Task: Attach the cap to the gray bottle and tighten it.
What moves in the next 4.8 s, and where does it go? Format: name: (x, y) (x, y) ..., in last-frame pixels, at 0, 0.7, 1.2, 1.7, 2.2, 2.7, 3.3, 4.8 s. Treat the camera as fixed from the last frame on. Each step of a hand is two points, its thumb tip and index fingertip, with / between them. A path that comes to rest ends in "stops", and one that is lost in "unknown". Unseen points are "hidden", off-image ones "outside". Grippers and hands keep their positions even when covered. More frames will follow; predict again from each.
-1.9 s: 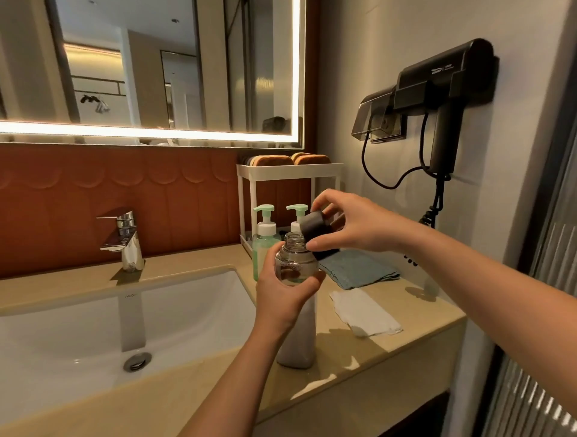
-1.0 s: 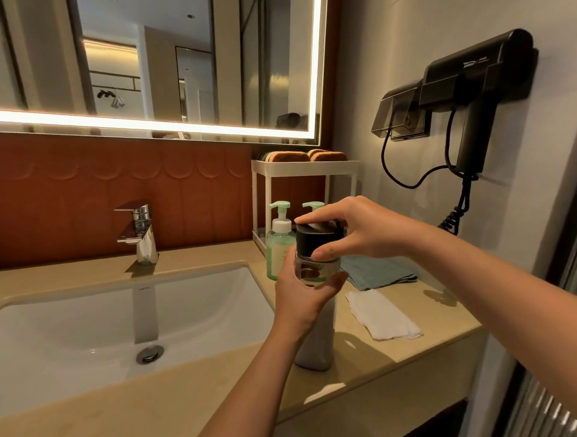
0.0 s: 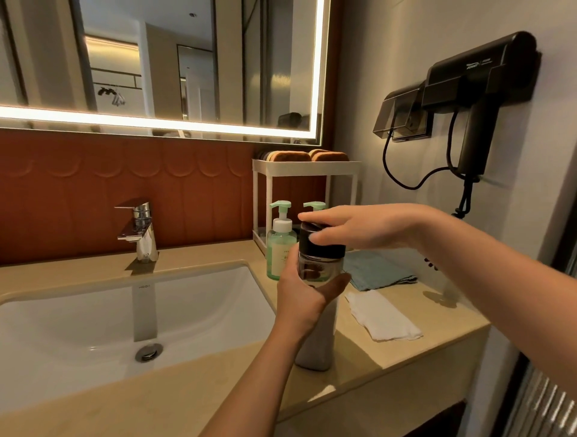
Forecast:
gray translucent bottle: (318, 311) (317, 310) (318, 310) (319, 311) (318, 312) (316, 309) (304, 279) (298, 261)
black bottle cap: (322, 240) (319, 241) (318, 242) (321, 244) (317, 244) (313, 240) (307, 225) (301, 212)
left hand: (350, 272)/(319, 238) (347, 270)/(314, 236) (350, 272)/(318, 238) (349, 272)/(316, 241) (352, 274)/(319, 242) (348, 275)/(318, 243) (325, 253)/(297, 226) (236, 328)/(232, 317)
right hand: (302, 232)/(291, 219) (271, 224)/(282, 200) (285, 231)/(305, 222) (295, 241)/(277, 234) (286, 243)/(287, 230) (286, 229)/(293, 221) (309, 285)/(322, 228) (257, 328)/(256, 329)

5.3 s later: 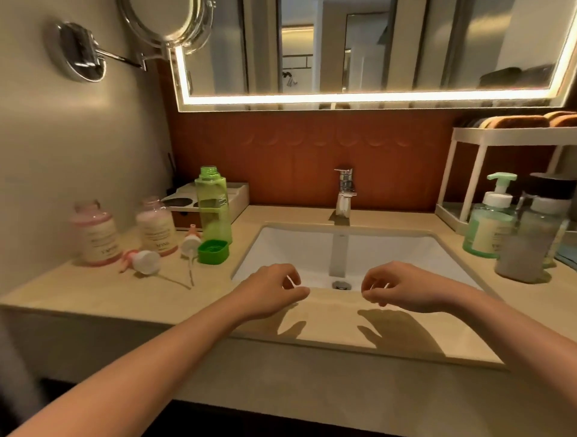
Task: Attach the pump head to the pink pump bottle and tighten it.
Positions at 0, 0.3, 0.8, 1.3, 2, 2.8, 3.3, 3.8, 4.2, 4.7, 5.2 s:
pink soap bottle: (96, 236) (96, 236) (96, 236) (93, 236) (98, 244) (178, 274) (204, 275) stops
pink and white pump head: (144, 262) (144, 262) (144, 262) (136, 258) (137, 241) (238, 176) (250, 153) (208, 207) (200, 211) (199, 225) (204, 226)
left hand: (310, 287)/(303, 281) (216, 279)/(213, 274) (110, 251)/(85, 239) (104, 210)/(57, 199) (108, 222)/(88, 214) (184, 257)/(174, 235) (213, 260)/(198, 234) (220, 262)/(204, 235) (218, 259)/(204, 232) stops
right hand: (358, 292)/(358, 292) (291, 282)/(294, 283) (155, 260)/(176, 241) (124, 264)/(142, 246) (121, 248)/(138, 250) (231, 165)/(236, 175) (241, 143)/(244, 149) (186, 210)/(190, 190) (182, 211)/(180, 199) (188, 226)/(180, 220) (173, 225)/(187, 207)

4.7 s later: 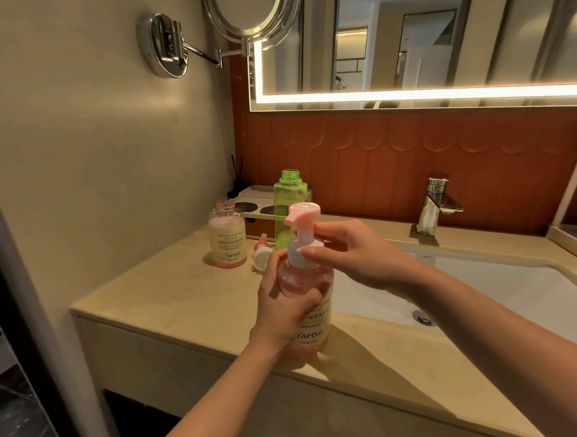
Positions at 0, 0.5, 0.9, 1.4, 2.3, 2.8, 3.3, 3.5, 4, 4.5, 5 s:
pink soap bottle: (306, 304) (305, 305) (306, 304) (306, 305) (306, 305) (305, 304) (307, 305) (309, 311) (309, 315) (307, 319) (212, 302)
pink and white pump head: (305, 243) (305, 243) (306, 243) (307, 244) (307, 245) (305, 243) (308, 245) (310, 248) (310, 248) (306, 257) (206, 241)
left hand: (324, 289)/(303, 250) (331, 288)/(304, 248) (325, 296)/(304, 255) (329, 288)/(305, 249) (328, 289)/(304, 252) (329, 286)/(304, 251) (324, 301)/(309, 256) (324, 302)/(319, 257) (321, 313)/(312, 274) (323, 318)/(316, 268) (228, 298)/(209, 249)
right hand: (298, 245)/(285, 236) (283, 243)/(283, 218) (289, 229)/(278, 230) (292, 245)/(300, 238) (301, 247)/(291, 231) (260, 235)/(279, 216) (280, 254)/(280, 243) (273, 268)/(273, 237) (276, 261)/(285, 252) (279, 250)/(274, 253) (275, 270)/(275, 267)

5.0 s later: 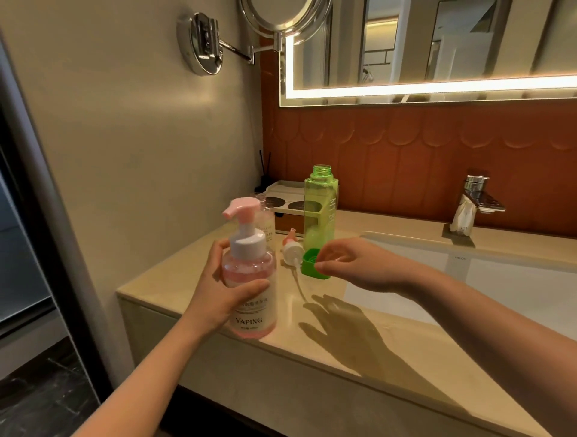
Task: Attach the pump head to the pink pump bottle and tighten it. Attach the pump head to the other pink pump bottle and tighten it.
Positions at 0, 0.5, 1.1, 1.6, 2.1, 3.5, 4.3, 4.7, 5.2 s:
pink soap bottle: (250, 292) (196, 255) (196, 240) stops
pink and white pump head: (246, 233) (190, 210) (190, 198) stops
pale pink soap bottle: (264, 225) (264, 225) (264, 225) (264, 225) (259, 231) (310, 280) (348, 288) (349, 292) (350, 293)
pink and white pump head: (292, 250) (292, 250) (286, 248) (293, 233) (318, 193) (423, 181) (369, 202) (351, 235) (350, 235)
left hand: (267, 289)/(247, 241) (210, 241)/(188, 216) (205, 228)/(177, 208) (238, 235)/(216, 210) (278, 212)/(239, 193) (333, 266)/(315, 233) (385, 280)/(348, 247) (379, 281)/(348, 246) (382, 279)/(348, 242)
right hand: (310, 264)/(309, 261) (292, 261)/(297, 245) (272, 252)/(287, 241) (275, 226)/(287, 228) (306, 191)/(319, 186) (405, 151)/(411, 169) (336, 201)/(345, 192) (341, 216)/(320, 221) (333, 237)/(338, 226)

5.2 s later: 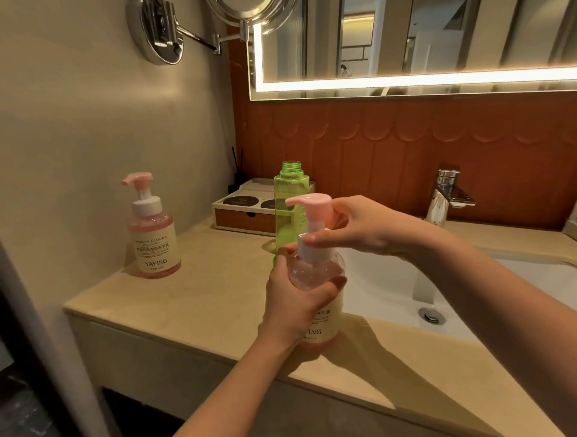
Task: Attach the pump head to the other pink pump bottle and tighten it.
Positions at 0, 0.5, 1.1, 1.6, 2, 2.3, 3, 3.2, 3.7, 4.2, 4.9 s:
pale pink soap bottle: (317, 298) (317, 298) (317, 298) (318, 298) (316, 299) (317, 300) (314, 308) (315, 308) (321, 314) (325, 312) (327, 311)
pink and white pump head: (316, 236) (315, 235) (318, 236) (317, 236) (316, 236) (318, 237) (316, 240) (316, 241) (323, 248) (327, 244) (328, 245)
left hand: (348, 282)/(314, 243) (345, 283)/(312, 243) (348, 279)/(315, 241) (343, 285)/(314, 244) (343, 281)/(314, 243) (349, 280)/(310, 241) (321, 307)/(326, 262) (328, 306)/(330, 261) (344, 298)/(326, 254) (353, 304)/(333, 251) (345, 307)/(330, 261)
right hand: (294, 239)/(304, 226) (289, 215)/(287, 213) (296, 233)/(313, 231) (300, 215)/(297, 212) (306, 233)/(294, 225) (283, 238)/(308, 224) (296, 266)/(293, 260) (287, 265)/(287, 256) (318, 239)/(298, 234) (292, 259)/(293, 213) (293, 255)/(301, 246)

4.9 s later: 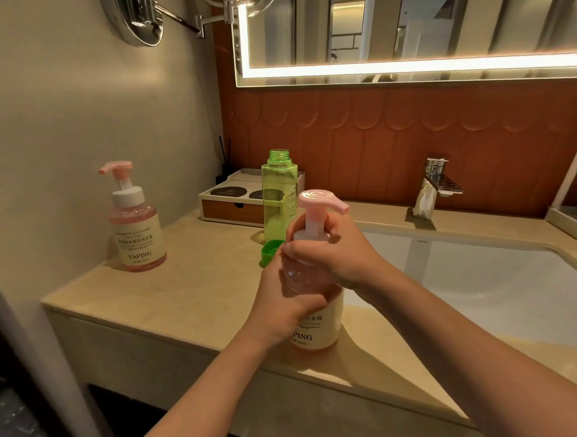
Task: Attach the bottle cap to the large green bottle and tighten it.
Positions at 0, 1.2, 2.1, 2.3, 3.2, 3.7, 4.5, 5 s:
pale pink soap bottle: (314, 300) (221, 271) (197, 223) (195, 221) (203, 221) stops
pink and white pump head: (314, 232) (213, 211) (190, 179) (189, 177) (196, 175) stops
large green bottle: (279, 196) (279, 196) (279, 196) (279, 196) (289, 204) (349, 265) (359, 271) (360, 271)
green bottle cap: (272, 253) (272, 253) (270, 248) (275, 244) (385, 193) (459, 182) (405, 169) (389, 179)
left hand: (333, 296)/(317, 250) (245, 250)/(215, 215) (215, 210)/(176, 199) (224, 210)/(172, 187) (307, 181)/(280, 164) (392, 248)/(344, 206) (396, 264)/(359, 224) (398, 266)/(360, 226)
right hand: (279, 244)/(287, 235) (300, 257)/(298, 253) (264, 267)/(278, 237) (266, 259)/(280, 230) (369, 208)/(378, 184) (426, 188)/(434, 170) (365, 177)/(350, 137) (327, 186)/(350, 170)

